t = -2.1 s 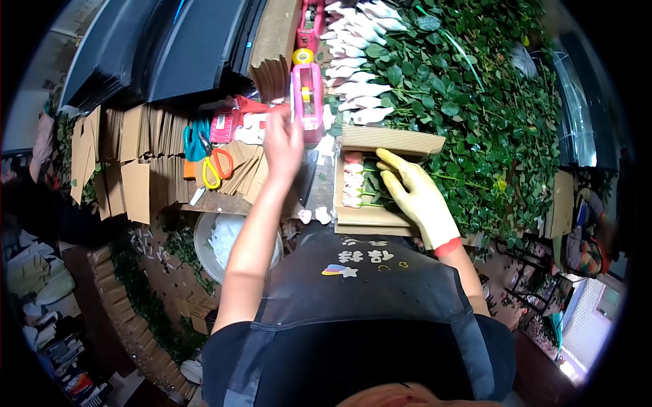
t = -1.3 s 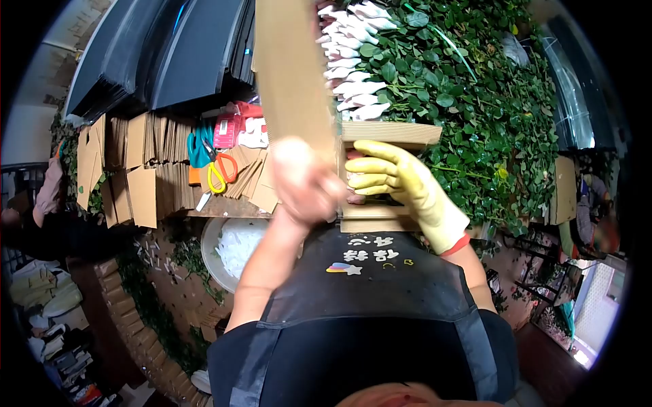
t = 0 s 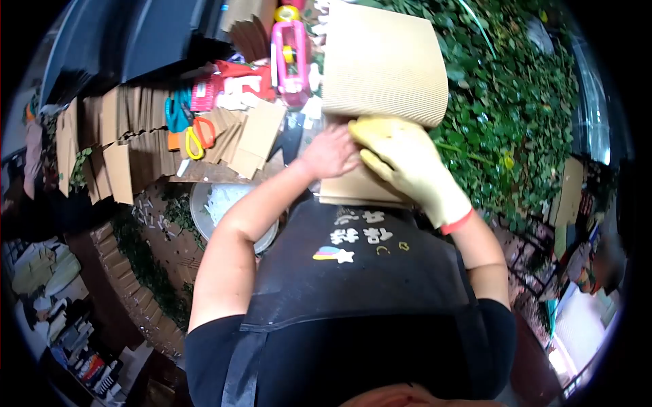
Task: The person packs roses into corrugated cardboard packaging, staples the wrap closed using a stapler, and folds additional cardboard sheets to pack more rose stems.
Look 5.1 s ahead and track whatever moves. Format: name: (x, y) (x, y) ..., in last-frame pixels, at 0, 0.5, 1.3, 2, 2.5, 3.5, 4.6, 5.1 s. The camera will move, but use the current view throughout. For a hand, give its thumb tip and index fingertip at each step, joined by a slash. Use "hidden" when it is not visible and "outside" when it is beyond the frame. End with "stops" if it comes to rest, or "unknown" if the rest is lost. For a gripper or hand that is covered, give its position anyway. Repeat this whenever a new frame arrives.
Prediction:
corrugated cardboard sheet: (381, 86) (375, 71) (375, 72) (390, 97) stops
small flat cardboard strip: (258, 139) (258, 139) (264, 156) (353, 149) (355, 149) (391, 151) stops
leafy pink rose stem: hidden hidden hidden hidden hidden (454, 24) (390, 176) (390, 176)
left hand: (358, 164)/(359, 138) (366, 159)/(371, 129) (360, 154)/(372, 129) (355, 163)/(363, 137) (344, 153)/(349, 147) (344, 155)/(353, 146) (350, 179)/(355, 157) (348, 178)/(353, 168)
right hand: (366, 156)/(360, 129) (279, 138)/(263, 109) (276, 143)/(274, 137) (358, 152)/(369, 161) (357, 153)/(380, 162) (491, 68)/(492, 52) (488, 112)/(484, 100) (520, 72)/(520, 68)

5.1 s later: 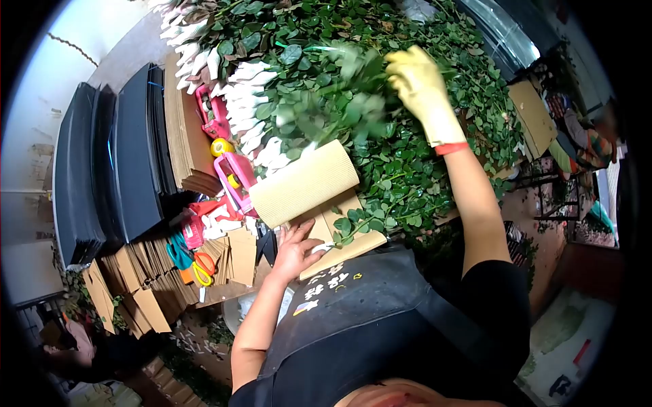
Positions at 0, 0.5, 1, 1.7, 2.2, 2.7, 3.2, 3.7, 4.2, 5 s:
leafy pink rose stem: (336, 92) (301, 99) (353, 219) (341, 226) stops
leafy pink rose stem: hidden hidden hidden hidden (304, 103) (318, 201) (334, 218) stops
leafy pink rose stem: hidden hidden hidden hidden hidden hidden hidden (327, 119) (323, 206) (323, 206)
leafy rose stem with white net sleeve: (311, 127) (350, 175) (341, 153) (297, 134) hidden hidden hidden hidden hidden hidden
left hand: (321, 254)/(322, 244) (322, 254)/(321, 243) (323, 253)/(315, 228) (321, 254)/(310, 237) (320, 254)/(316, 237) (316, 246)/(311, 231) (318, 244)/(309, 223) (312, 234)/(309, 224) (313, 235)/(300, 215) (309, 227)/(300, 217)
right hand: (394, 75)/(392, 71) (394, 122)/(382, 89) (419, 196)/(407, 194) (321, 161)/(308, 153) (346, 96)/(339, 79) (389, 156)/(383, 157) (370, 128)/(365, 118) (394, 105)/(381, 98) (374, 194)/(370, 184) (423, 153)/(414, 143)

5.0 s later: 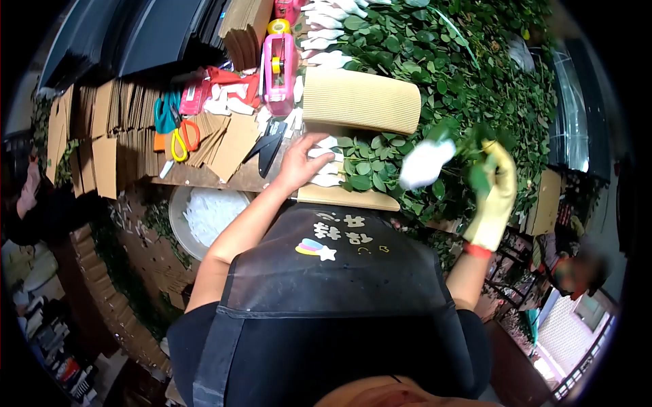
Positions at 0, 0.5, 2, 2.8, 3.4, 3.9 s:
leafy pink rose stem: (352, 157) (352, 157) (352, 157) (352, 157) (337, 152) (329, 152)
leafy pink rose stem: (450, 149) (345, 141) (337, 129) stops
left hand: (330, 153)/(326, 137) (327, 148)/(320, 137) (320, 142)/(314, 150) (263, 126)/(266, 133) (316, 147)/(312, 156) (273, 165)/(267, 169)
right hand: (485, 160)/(485, 147) (378, 160)/(379, 145) (350, 144)/(361, 137) (353, 145)/(363, 140) (341, 156)/(349, 153) (335, 163)/(346, 156)

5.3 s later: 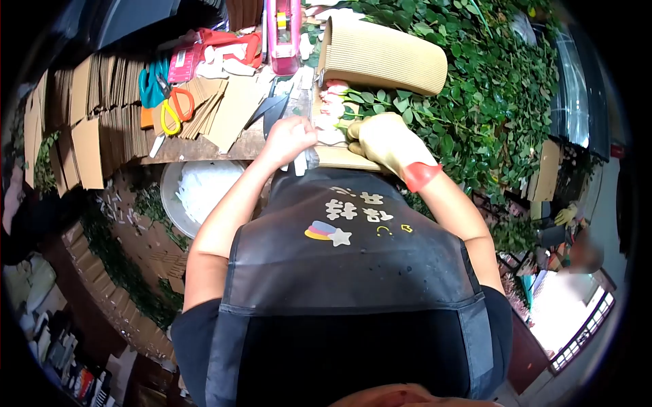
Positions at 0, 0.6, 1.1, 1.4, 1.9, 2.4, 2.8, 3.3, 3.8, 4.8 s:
leafy pink rose stem: (342, 99) (342, 99) (342, 99) (342, 99) (342, 99) (342, 99) (342, 99) (343, 100) (339, 104) (351, 110)
leafy pink rose stem: (348, 90) (348, 90) (348, 90) (348, 90) (348, 90) (348, 90) (348, 90) (348, 90) (349, 92) (561, 190)
white net bud sleeve: (328, 136) (243, 160) hidden hidden hidden hidden hidden hidden hidden hidden
left hand: (317, 137)/(310, 138) (247, 166)/(240, 161) (321, 138)/(317, 93) (319, 144)/(317, 98) unknown
right hand: (356, 144)/(358, 141) (355, 138)/(359, 140) (360, 143)/(361, 137) (361, 142)/(359, 139) (355, 130)/(364, 125) (354, 115)/(362, 114) (356, 116)/(363, 116) (354, 107)/(360, 103) (356, 114)/(362, 112) (553, 196)/(566, 184)

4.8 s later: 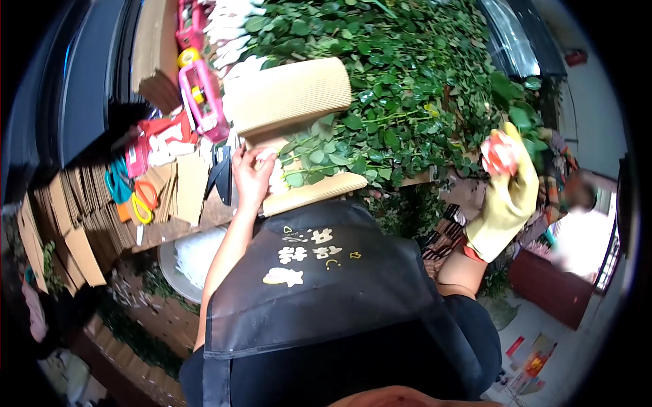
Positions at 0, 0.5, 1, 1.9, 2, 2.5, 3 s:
leafy rose stem with white net sleeve: hidden hidden (335, 48) (314, 70) (337, 55) (429, 132) (535, 270)
right hand: (499, 153)/(510, 132) (383, 85)/(378, 78) (380, 52)/(381, 52) (354, 85)/(354, 83) (376, 55)/(373, 54) (459, 73)/(455, 55) (502, 149)/(501, 114)

